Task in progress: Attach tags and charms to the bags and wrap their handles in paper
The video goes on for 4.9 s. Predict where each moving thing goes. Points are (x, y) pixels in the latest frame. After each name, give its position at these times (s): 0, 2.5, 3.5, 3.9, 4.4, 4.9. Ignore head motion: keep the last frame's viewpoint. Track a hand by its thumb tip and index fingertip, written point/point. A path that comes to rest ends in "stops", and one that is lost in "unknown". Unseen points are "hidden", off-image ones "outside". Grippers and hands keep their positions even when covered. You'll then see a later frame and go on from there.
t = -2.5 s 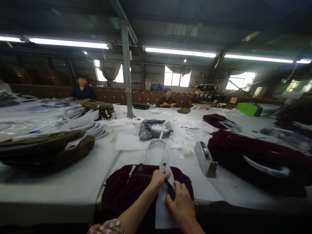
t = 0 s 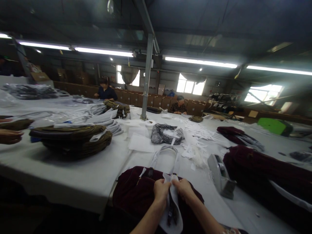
white wrapping paper sheet: (172, 207) (174, 191) (174, 194) (175, 198) (174, 202) (168, 199)
left hand: (172, 181)/(172, 182) (177, 181)/(173, 187) (177, 183)/(174, 187) (179, 183)/(176, 187) (179, 184)/(176, 188) (174, 182)/(175, 188)
right hand: (174, 179)/(176, 190) (234, 173)/(232, 179) (229, 193)/(227, 199) (178, 176)/(178, 185) (175, 178)/(179, 186) (175, 176)/(176, 181)

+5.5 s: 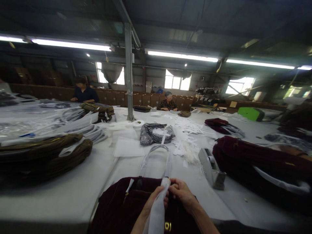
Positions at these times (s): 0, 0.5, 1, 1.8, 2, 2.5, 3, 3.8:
white wrapping paper sheet: (158, 208) (156, 201) (158, 205) (159, 205) stops
left hand: (164, 185)/(167, 190) (165, 176)/(167, 180) (168, 178)/(172, 182) (162, 206)/(164, 198) (158, 207)/(164, 201) (153, 208)/(158, 209) (151, 227)/(161, 209) (160, 228)/(160, 209)
right hand: (169, 186)/(167, 183) (169, 176)/(169, 170) (167, 186)/(166, 199) (160, 193)/(160, 197) (158, 195)/(160, 199) (159, 197)/(159, 200) (161, 200)/(162, 203) (156, 201)/(158, 201)

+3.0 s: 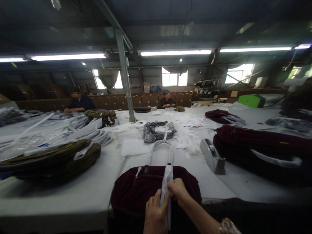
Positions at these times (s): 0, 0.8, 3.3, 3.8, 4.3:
left hand: (161, 208)/(167, 193) (167, 208)/(166, 193) unknown
right hand: (167, 186)/(168, 189) (163, 187)/(165, 188) (217, 151)/(220, 157) unknown

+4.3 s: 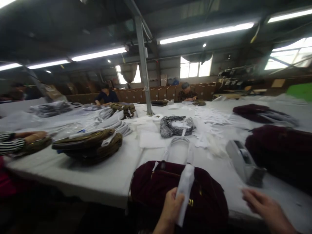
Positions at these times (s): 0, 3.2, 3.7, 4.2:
burgundy velvet handbag: (176, 194) hidden (149, 173) (123, 165)
white wrapping paper sheet: (184, 192) (192, 173) (168, 168) (145, 163)

